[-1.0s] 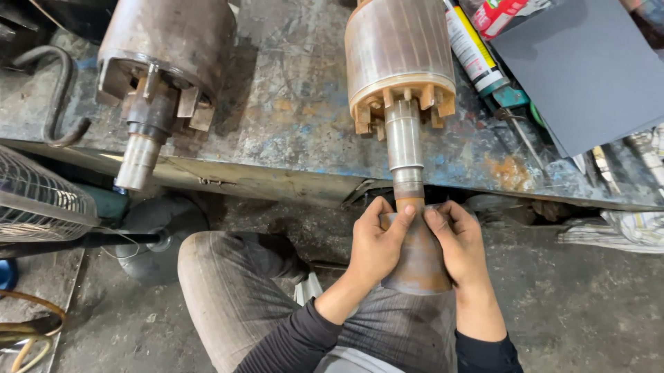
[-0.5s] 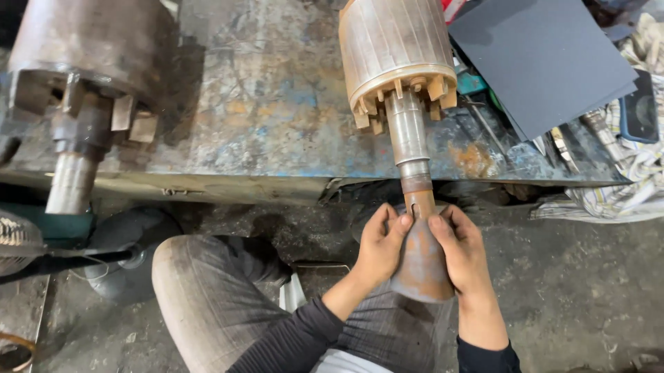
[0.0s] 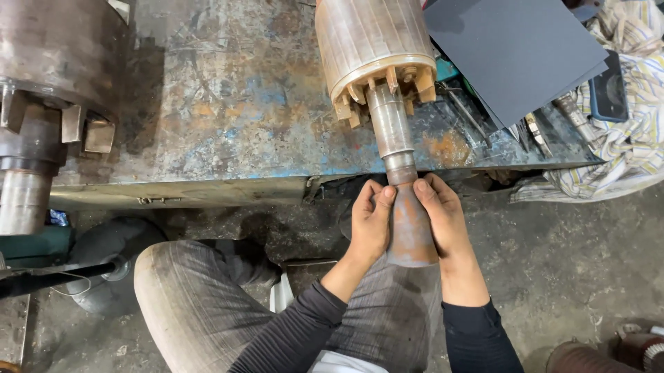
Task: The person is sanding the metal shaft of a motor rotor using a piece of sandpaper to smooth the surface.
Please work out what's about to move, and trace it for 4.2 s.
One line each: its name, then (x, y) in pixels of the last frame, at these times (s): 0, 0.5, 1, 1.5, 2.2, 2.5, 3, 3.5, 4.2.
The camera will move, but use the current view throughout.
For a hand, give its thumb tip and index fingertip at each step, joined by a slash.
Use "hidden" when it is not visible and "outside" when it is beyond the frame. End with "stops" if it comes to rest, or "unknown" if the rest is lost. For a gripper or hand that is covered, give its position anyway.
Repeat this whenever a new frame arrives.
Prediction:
rust-stained gray sandpaper piece: (411, 228) (416, 226) (415, 245) (416, 223) (421, 248) (415, 225) (415, 226) (414, 219) (413, 226)
left hand: (391, 190)/(389, 205) (390, 184)/(398, 206) (393, 204)/(395, 217) (382, 179)/(405, 186) (387, 193)/(413, 217) (384, 181)/(412, 203) (388, 182)/(415, 201) (388, 180)/(410, 197) (388, 183)/(413, 206)
right hand: (416, 178)/(415, 201) (420, 169)/(419, 194) (419, 188)/(424, 212) (421, 166)/(415, 173) (426, 175)/(410, 184) (426, 164)/(420, 172) (421, 161)/(417, 167) (420, 159)/(418, 166) (425, 162)/(415, 173)

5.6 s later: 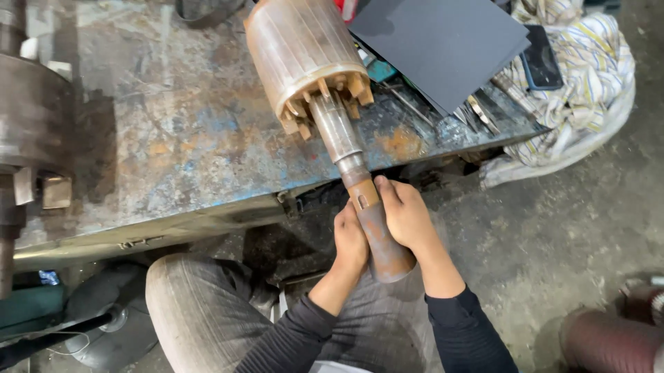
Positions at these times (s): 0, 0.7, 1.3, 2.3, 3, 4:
rust-stained gray sandpaper piece: (384, 243) (387, 241) (370, 207) (388, 251) (387, 250) (291, 263)
left hand: (351, 196)/(375, 215) (356, 199)/(376, 218) (336, 172)/(356, 185) (362, 207)/(381, 223) (354, 208)/(377, 228) (255, 242)/(265, 254)
right hand: (379, 174)/(371, 191) (380, 174)/(374, 188) (372, 153)/(369, 165) (388, 184)/(377, 210) (393, 189)/(382, 204) (394, 302)/(395, 254)

